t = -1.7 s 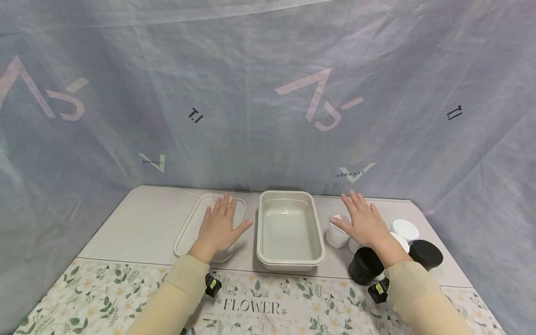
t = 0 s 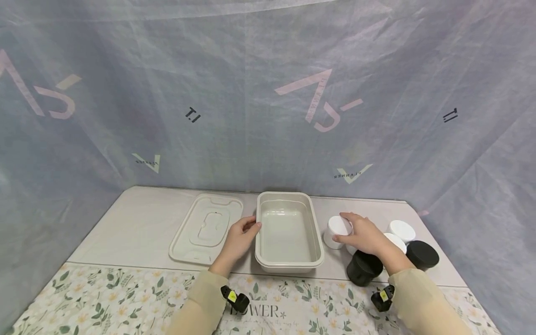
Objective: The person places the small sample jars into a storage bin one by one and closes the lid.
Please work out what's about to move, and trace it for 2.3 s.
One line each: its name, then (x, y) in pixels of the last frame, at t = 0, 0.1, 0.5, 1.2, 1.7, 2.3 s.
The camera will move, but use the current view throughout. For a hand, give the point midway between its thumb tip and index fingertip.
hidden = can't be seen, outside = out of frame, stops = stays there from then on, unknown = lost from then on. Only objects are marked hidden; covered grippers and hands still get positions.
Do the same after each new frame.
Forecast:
white sample jar: (336, 233) (336, 233) (335, 228) (333, 215) (324, 203) hidden
right hand: (339, 226) (339, 226) (339, 221) (336, 207) (327, 194) unknown

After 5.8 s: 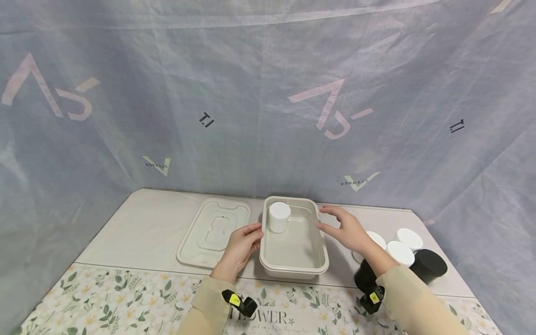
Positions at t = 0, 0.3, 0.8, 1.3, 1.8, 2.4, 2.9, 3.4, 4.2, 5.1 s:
white sample jar: (374, 241) (374, 241) (374, 241) (374, 241) (374, 241) (367, 244) (366, 244) (364, 245) (359, 234) (346, 216)
right hand: (320, 218) (332, 219) (343, 224) (352, 225) (360, 228) (363, 233) (363, 232) (360, 234) (357, 223) (343, 205)

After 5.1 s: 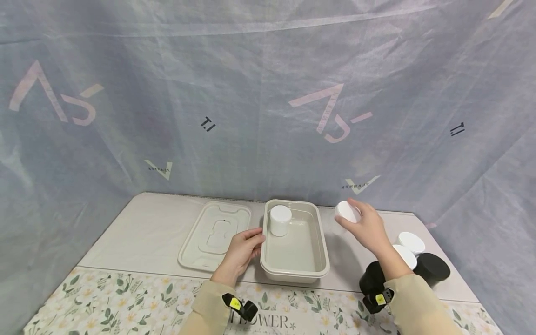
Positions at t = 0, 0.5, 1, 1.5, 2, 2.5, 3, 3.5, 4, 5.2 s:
white sample jar: (344, 217) (330, 211) (318, 211) (309, 213) (307, 216) (305, 219) (302, 222) stops
right hand: (344, 208) (331, 204) (320, 203) (310, 207) (308, 209) (304, 213) (302, 216) (300, 219) (302, 223) (345, 237)

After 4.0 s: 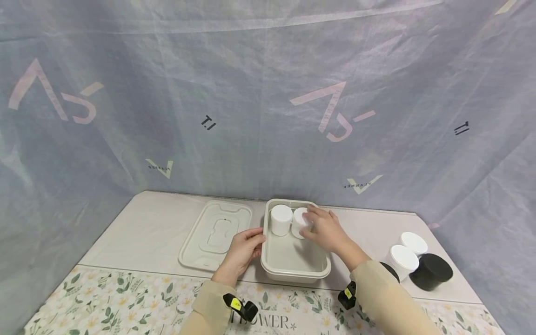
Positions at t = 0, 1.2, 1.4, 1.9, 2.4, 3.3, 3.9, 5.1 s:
black sample jar: (389, 274) (389, 274) (389, 274) (389, 274) (390, 290) (387, 289) (376, 270) (360, 245)
right hand: (303, 223) (346, 237) (354, 241) (365, 253) (367, 265) (369, 270) (363, 257) (348, 229)

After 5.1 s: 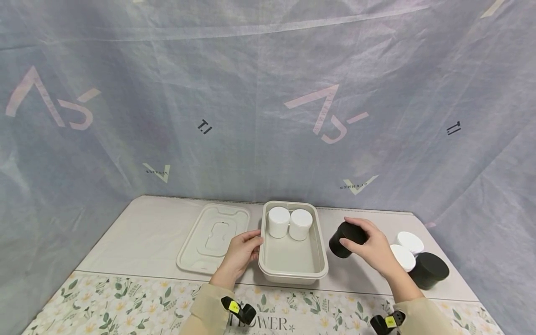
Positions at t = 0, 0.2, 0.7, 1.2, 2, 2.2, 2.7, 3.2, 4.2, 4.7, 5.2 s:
black sample jar: (347, 240) (341, 237) (338, 232) (331, 224) (302, 230) (296, 233) (290, 235) (285, 237) (279, 243) stops
right hand: (344, 229) (340, 227) (337, 222) (332, 216) (303, 223) (298, 226) (289, 229) (283, 232) (277, 243) (279, 242) (292, 234)

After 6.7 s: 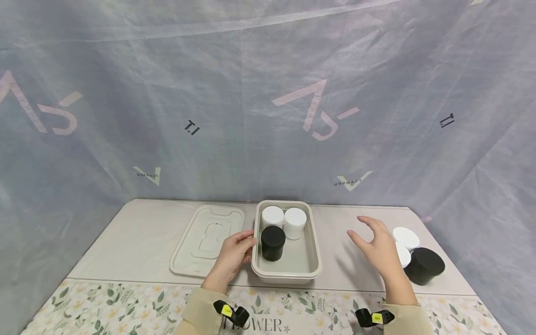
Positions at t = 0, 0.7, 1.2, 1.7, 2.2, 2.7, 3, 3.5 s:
white sample jar: (402, 257) (402, 257) (387, 258) (385, 258) (381, 258) (370, 247) (358, 238) (348, 232)
right hand: (355, 225) (387, 234) (383, 241) (380, 245) (379, 251) (370, 237) (361, 229) (352, 223)

